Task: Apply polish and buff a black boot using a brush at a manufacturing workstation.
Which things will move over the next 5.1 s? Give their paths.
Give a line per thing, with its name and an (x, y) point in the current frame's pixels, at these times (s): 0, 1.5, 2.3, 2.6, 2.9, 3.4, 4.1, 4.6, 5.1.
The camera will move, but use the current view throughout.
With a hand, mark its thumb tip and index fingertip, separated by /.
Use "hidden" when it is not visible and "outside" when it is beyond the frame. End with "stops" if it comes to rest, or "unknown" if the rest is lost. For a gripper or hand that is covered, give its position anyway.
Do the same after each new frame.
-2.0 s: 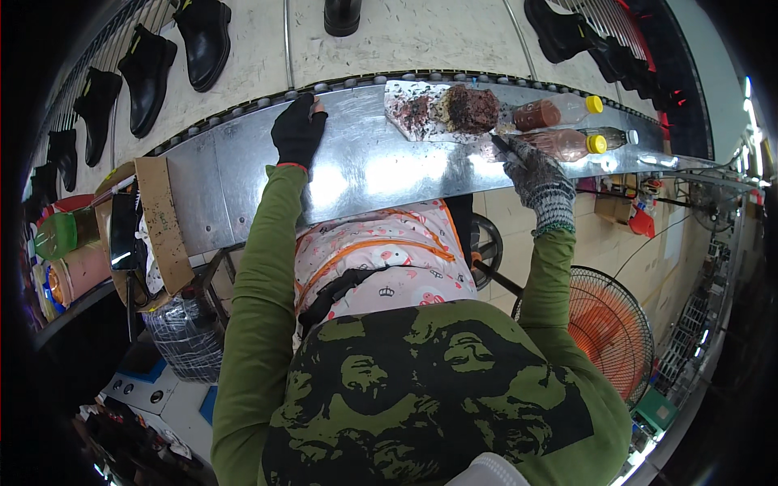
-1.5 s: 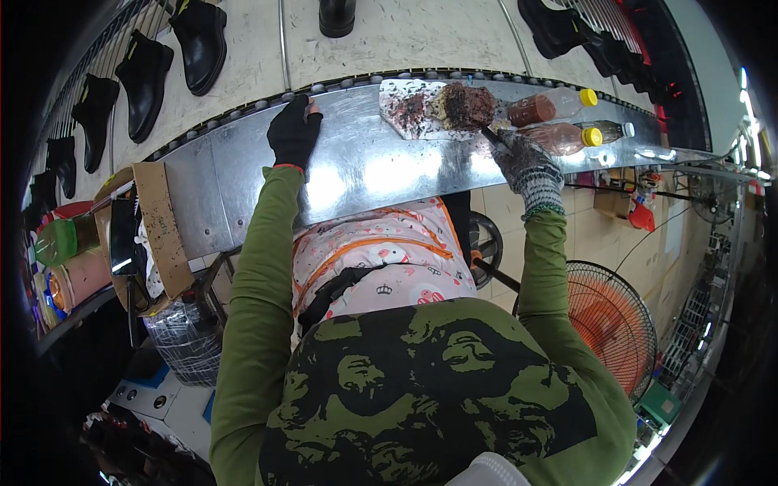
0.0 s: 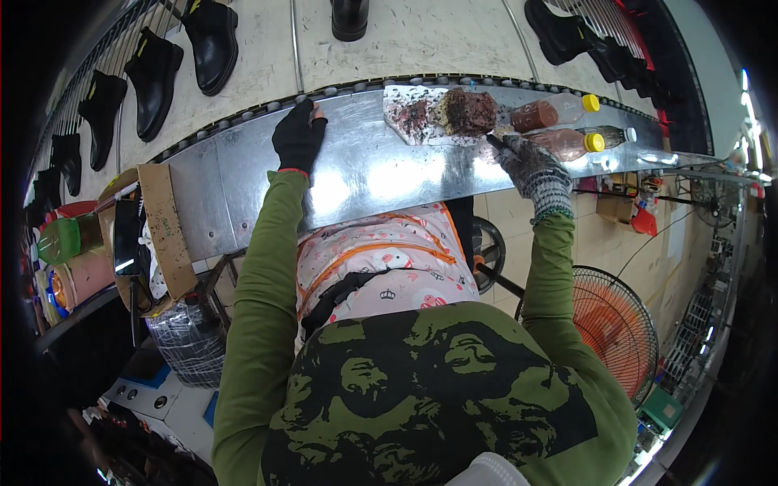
black ankle boot with yellow lining: (213, 44) (213, 44) (213, 44) (213, 44) (213, 44) (213, 44) (213, 44) (213, 44) (225, 14)
pen-style brush with black tip: (501, 147) (500, 149) (501, 146) (516, 160) (468, 123) (380, 132) (375, 130) (371, 132) (370, 148)
left hand: (321, 112)/(313, 104) (320, 114)/(313, 104) (322, 112)/(315, 105) (328, 111)/(319, 101) (324, 113)/(314, 102) (326, 114)/(315, 102) (321, 112)/(312, 100) (320, 115)/(310, 103) (230, 72)/(200, 78)
right hand: (504, 155)/(510, 142) (504, 157)/(508, 142) (506, 153)/(512, 141) (517, 179)/(519, 151) (461, 147)/(463, 124) (375, 146)/(375, 120) (368, 147)/(368, 124) (365, 147)/(366, 121) (362, 158)/(367, 146)

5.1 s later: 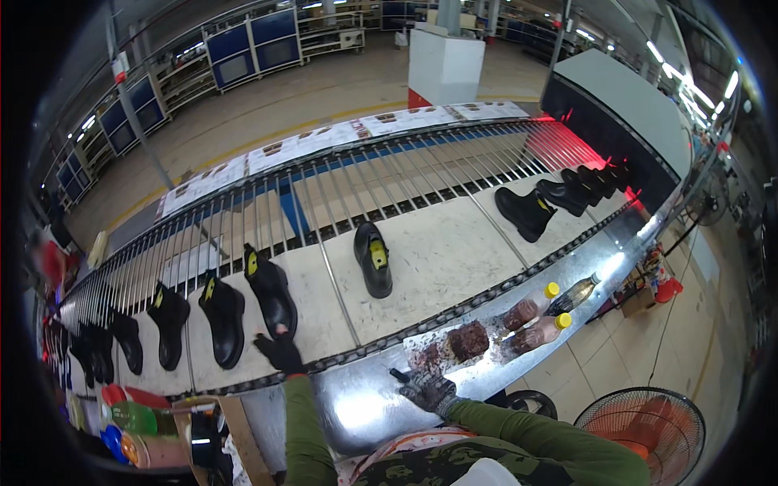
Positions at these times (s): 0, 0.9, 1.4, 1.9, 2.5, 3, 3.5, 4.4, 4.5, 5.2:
black ankle boot with yellow lining: (272, 295) (288, 342) (339, 395) (344, 405) (340, 405) (341, 409) (341, 420) (359, 435) stops
pen-style brush with black tip: (405, 380) (401, 378) (417, 365) (478, 382) (482, 373) (481, 363) (477, 385) (423, 398) (422, 399) (416, 399)
left hand: (279, 327)/(255, 330) (288, 337)/(274, 331) (347, 397)/(326, 390) (332, 386)/(300, 367) (291, 331)/(321, 338) (289, 341)/(322, 359) (268, 418)/(322, 406) (311, 434)/(350, 423) stops
right hand: (401, 391)/(402, 379) (401, 392)/(393, 371) (415, 381)/(410, 355) (479, 391)/(484, 371) (485, 385)/(487, 366) (487, 375)/(489, 353) (482, 393)/(487, 372) (449, 425)/(431, 403) (447, 428)/(430, 404) (445, 427)/(425, 408)

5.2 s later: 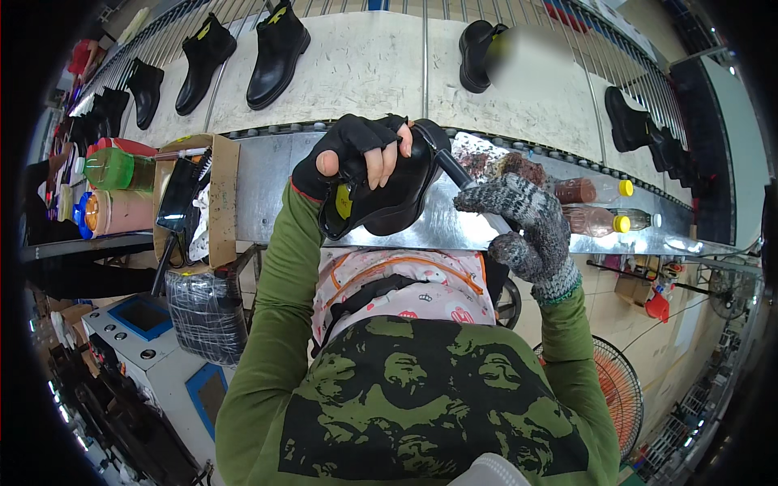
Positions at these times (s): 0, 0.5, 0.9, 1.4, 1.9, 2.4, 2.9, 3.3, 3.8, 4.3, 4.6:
black ankle boot with yellow lining: (389, 182) (364, 166) (340, 152) (336, 150) (333, 150) (340, 151) (352, 147) (364, 161) (378, 170) stops
pen-style brush with black tip: (468, 186) (440, 179) (402, 172) (413, 190) (421, 200) (430, 201) (451, 193) (449, 177) (431, 174) (430, 200) (436, 217)
left hand: (312, 164)/(359, 185) (273, 128)/(337, 156) (243, 106)/(297, 127) (240, 104)/(285, 110) (236, 109)/(279, 112) (253, 104)/(290, 100) (296, 111)/(291, 106) (336, 162)/(303, 153) (357, 201)/(332, 183) (358, 223)/(346, 202) (366, 222)/(349, 201)
right hand: (480, 242)/(472, 203) (461, 224)/(444, 193) (424, 196)/(407, 188) (436, 193)/(415, 196) (432, 206)/(421, 205) (450, 201)/(430, 200) (472, 188)/(452, 189) (451, 182)/(446, 175) (448, 182)/(427, 181) (441, 203)/(426, 200) (455, 225)/(437, 218)

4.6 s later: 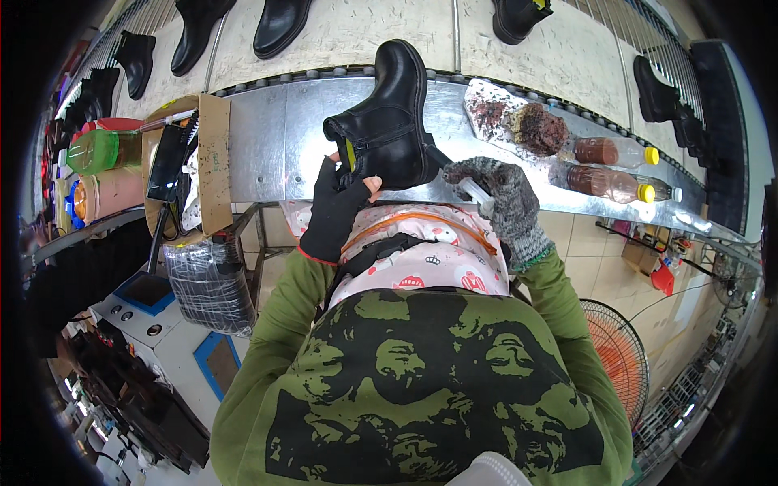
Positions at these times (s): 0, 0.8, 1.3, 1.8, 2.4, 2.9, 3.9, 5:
black ankle boot with yellow lining: (387, 124) (392, 107) (352, 108) (342, 122) (326, 138) (356, 123) (354, 120) (343, 116)
pen-style brush with black tip: (456, 173) (474, 190) (547, 160) (521, 177) stops
left hand: (374, 176)/(355, 153) (375, 141)/(373, 129) (285, 116)/(297, 128) (253, 78)/(260, 94) (272, 151)/(282, 135) (320, 150)/(309, 87) (317, 138)/(312, 78) (288, 135)/(265, 121)
right hand: (480, 184)/(455, 172) (484, 231)/(477, 205) (532, 185)/(553, 157) (502, 187)/(518, 168) (501, 182)/(510, 167) stops

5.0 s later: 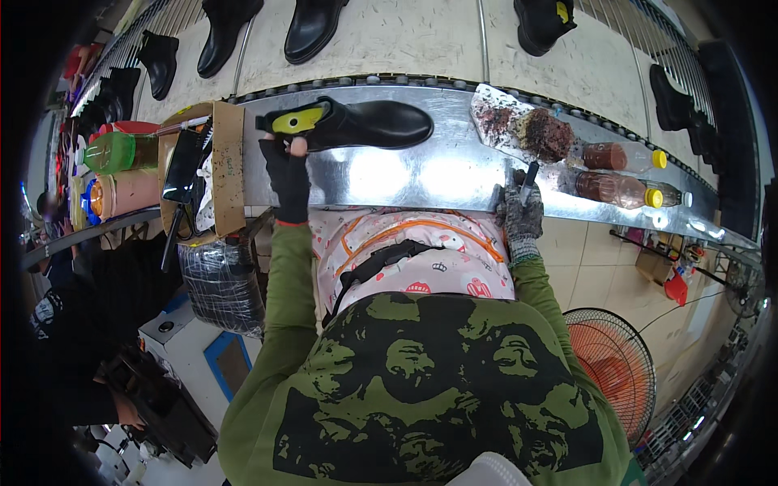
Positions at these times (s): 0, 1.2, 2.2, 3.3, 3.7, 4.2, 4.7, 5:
black ankle boot with yellow lining: (353, 124) (368, 136) (355, 145) (377, 59) outside outside stops
black ankle boot with yellow lining: (315, 27) (315, 27) (315, 27) (315, 27) (315, 27) outside outside (341, 47)
left hand: (299, 143)/(277, 128) (380, 195)/(376, 181) (363, 203)/(371, 193) (353, 87)/(365, 85) (405, 1)/outside (345, 13)/(309, 7) (356, 28)/(315, 22) (321, 64)/(301, 71)

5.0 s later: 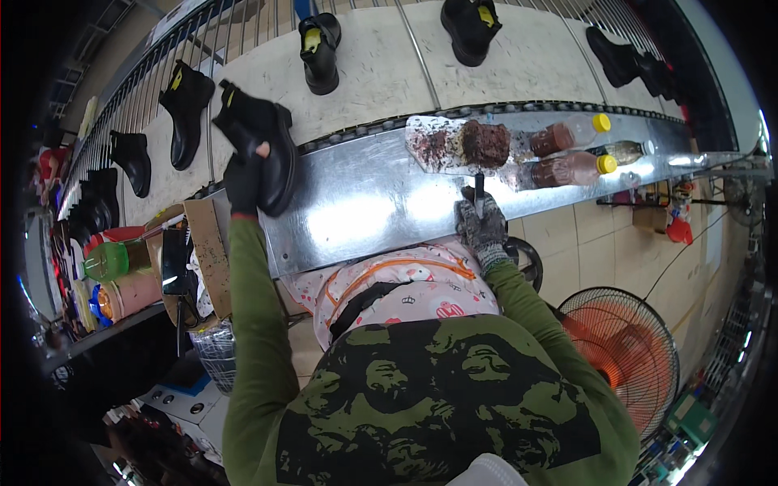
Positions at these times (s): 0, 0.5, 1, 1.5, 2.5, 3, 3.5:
black ankle boot with yellow lining: (261, 140) (309, 197) (307, 214) (303, 215) (283, 228) (291, 230) (302, 237)
pen-style brush with black tip: (479, 194) (474, 204) (481, 194) (491, 178) (482, 205) (457, 206) (406, 204)
left hand: (263, 145)/(251, 153) (319, 214)/(289, 208) (236, 138)/(275, 129) (241, 125)/(285, 142) (208, 230)/(289, 225) (221, 233)/(295, 231) (232, 238)/(311, 231)
right hand: (463, 205)/(466, 192) (458, 217)/(465, 201) (476, 211)/(489, 185) (498, 197)/(501, 172) (487, 223)/(498, 199) (477, 227)/(467, 209) (432, 262)/(414, 217)

